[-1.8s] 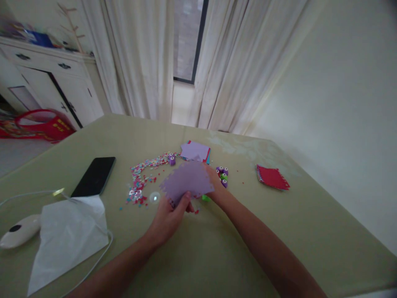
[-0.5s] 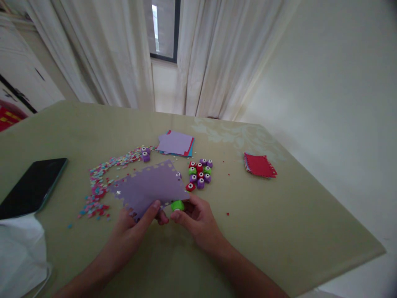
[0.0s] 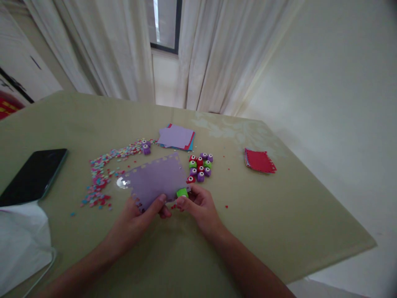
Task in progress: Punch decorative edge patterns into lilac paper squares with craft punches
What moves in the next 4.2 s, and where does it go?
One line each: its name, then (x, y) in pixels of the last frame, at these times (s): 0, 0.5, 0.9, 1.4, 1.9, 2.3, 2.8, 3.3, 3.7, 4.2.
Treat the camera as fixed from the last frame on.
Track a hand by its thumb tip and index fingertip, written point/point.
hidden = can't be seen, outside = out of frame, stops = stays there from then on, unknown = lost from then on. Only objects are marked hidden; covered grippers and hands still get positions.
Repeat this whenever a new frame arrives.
lilac paper square with punched border: (156, 180) (160, 180) (163, 183) (161, 183) (153, 175) (159, 176) (174, 183) (172, 186) stops
green craft punch: (182, 194) (182, 195) (184, 194) (185, 197) (201, 180) (204, 187) (205, 184) stops
left hand: (165, 196)/(165, 214) (168, 196)/(167, 210) (168, 198)/(169, 207) (168, 199)/(168, 211) (163, 191)/(164, 203) (165, 191)/(168, 204) (168, 194)/(166, 209) (153, 183)/(153, 185) (151, 180)/(151, 183) (150, 180)/(149, 182)
right hand: (176, 199)/(180, 198) (178, 196)/(178, 201) (181, 195)/(180, 200) (179, 198)/(178, 201) (199, 179)/(197, 176) (203, 183)/(206, 184) (183, 193)/(181, 190) (184, 195)/(181, 194) (180, 196)/(179, 196) (185, 192)/(187, 203)

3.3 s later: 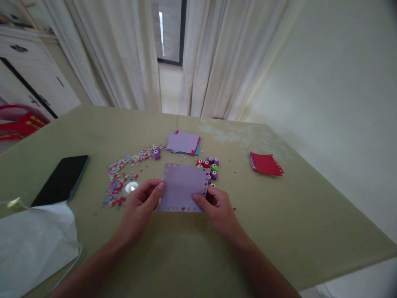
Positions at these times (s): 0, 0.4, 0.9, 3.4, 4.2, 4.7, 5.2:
lilac paper square with punched border: (183, 188) (180, 190) (180, 188) (162, 169) (157, 179) (161, 186) (163, 189)
purple craft punch: (156, 155) (156, 155) (156, 155) hidden (196, 195) stops
left hand: (165, 184)/(165, 188) (164, 182)/(162, 185) (163, 182)/(161, 185) (168, 181)/(164, 187) (170, 188)/(168, 194) (175, 195)/(174, 207) (178, 196)/(176, 205)
right hand: (194, 196)/(191, 195) (191, 197)/(189, 198) (195, 193)/(197, 204) unknown

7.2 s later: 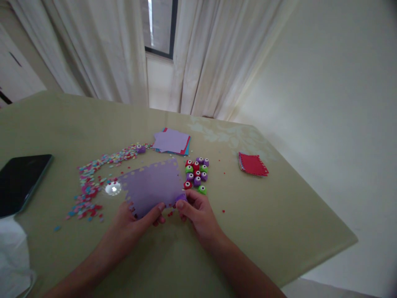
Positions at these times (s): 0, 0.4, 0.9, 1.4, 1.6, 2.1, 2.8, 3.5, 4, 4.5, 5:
lilac paper square with punched border: (153, 186) (153, 187) (150, 186) (142, 181) (146, 182) (249, 150) (251, 164) stops
plain lilac paper square: (171, 141) (171, 141) (171, 141) (171, 141) (171, 141) (171, 141) (171, 141) (171, 141) (168, 142) (155, 190) (161, 200)
purple craft punch: (181, 200) (181, 200) (180, 204) (170, 212) stops
left hand: (166, 205)/(160, 215) (166, 205)/(160, 216) (164, 203)/(157, 216) (157, 198)/(154, 211) (160, 201)/(155, 215) (165, 201)/(166, 198) (169, 205)/(169, 201) (168, 207)/(171, 205) (164, 208)/(171, 206) (152, 192)/(149, 184) unknown
right hand: (175, 202)/(177, 204) (175, 201)/(178, 205) (172, 210)/(175, 203) (165, 217)/(164, 208) (175, 204)/(179, 191) (250, 164)/(246, 166) (262, 165)/(265, 166) (187, 149)/(191, 143) (170, 148)/(171, 148) (184, 191)/(181, 194) (165, 205)/(163, 195)

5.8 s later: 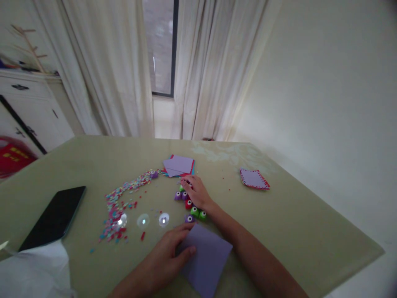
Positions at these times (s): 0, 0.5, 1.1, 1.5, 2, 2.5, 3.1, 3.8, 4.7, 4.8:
plain lilac paper square: (205, 258) (180, 221) (212, 277) (207, 257) (174, 200) (176, 199) (186, 202) (177, 208) stops
green craft punch: (203, 215) (203, 215) (203, 215) (162, 213) (195, 215) (206, 204) (207, 202) (208, 201) (195, 224) (195, 224)
bunch of colorful craft punches: (186, 197) (163, 187) (159, 186) (168, 180) stops
left hand: (193, 249)/(197, 233) (174, 215)/(176, 209) (206, 287)/(209, 289) (194, 250)/(196, 259) (168, 207)/(165, 222) (168, 209)/(166, 218) (180, 218)/(179, 236) (173, 211)/(169, 211) (174, 213)/(168, 207) (174, 212)/(167, 206)
right hand: (181, 182)/(180, 181) (173, 169)/(164, 173) (155, 223)/(157, 192) (166, 223)/(160, 206) (192, 223)/(192, 214) (206, 198)/(205, 205) (195, 215)/(195, 217) (200, 208)/(200, 202) (191, 239)/(187, 228) (190, 239)/(188, 229)

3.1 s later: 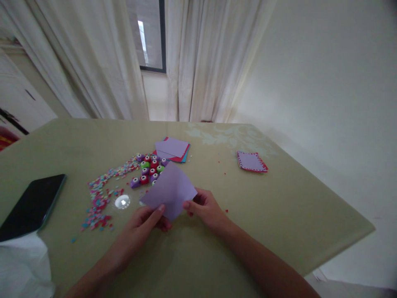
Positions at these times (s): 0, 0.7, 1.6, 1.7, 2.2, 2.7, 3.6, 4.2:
plain lilac paper square: (170, 191) (160, 197) (163, 195) (162, 195) (164, 199) (163, 195) stops
green craft punch: (197, 189) (199, 187) (182, 212) (183, 212) (184, 208) (181, 211) stops
left hand: (167, 205)/(167, 222) (159, 199)/(157, 197) (161, 200)/(157, 193) (161, 199)/(156, 192) (167, 205)/(162, 205) (168, 206)/(161, 223) (169, 207)/(168, 219) (168, 208)/(167, 221)
right hand: (183, 203)/(185, 203) (190, 195)/(191, 187) (178, 227)/(176, 214) (178, 227)/(177, 215) (180, 221)/(177, 206) (177, 220)/(175, 214) (174, 219)/(174, 220) (172, 221)/(170, 220)

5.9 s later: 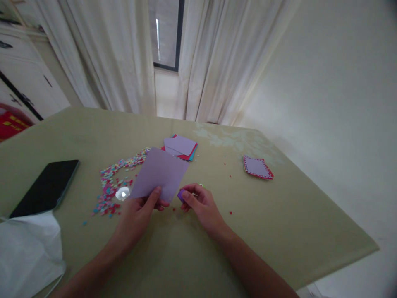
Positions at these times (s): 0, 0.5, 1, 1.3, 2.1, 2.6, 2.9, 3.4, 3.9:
plain lilac paper square: (159, 175) (164, 178) (165, 179) (163, 178) (164, 178) (167, 179) (170, 179) (167, 178) (170, 181)
purple craft punch: (182, 195) (183, 197) (184, 197) (185, 194) (187, 191) (180, 199) (175, 203) (179, 199) (181, 199)
left hand: (164, 188)/(165, 200) (169, 191)/(167, 202) (168, 191)/(168, 204) (167, 191)/(166, 201) (168, 191)/(168, 202) (169, 194)/(169, 204) (171, 194)/(171, 203) (169, 193)/(166, 209) (170, 196)/(166, 211)
right hand: (182, 191)/(181, 194) (181, 193)/(182, 193) (182, 193)/(184, 192) (185, 191)/(185, 191) (187, 189)/(187, 189) (179, 198)/(182, 199) (172, 209)/(176, 198) (177, 199)/(177, 196) (177, 198)/(178, 202)

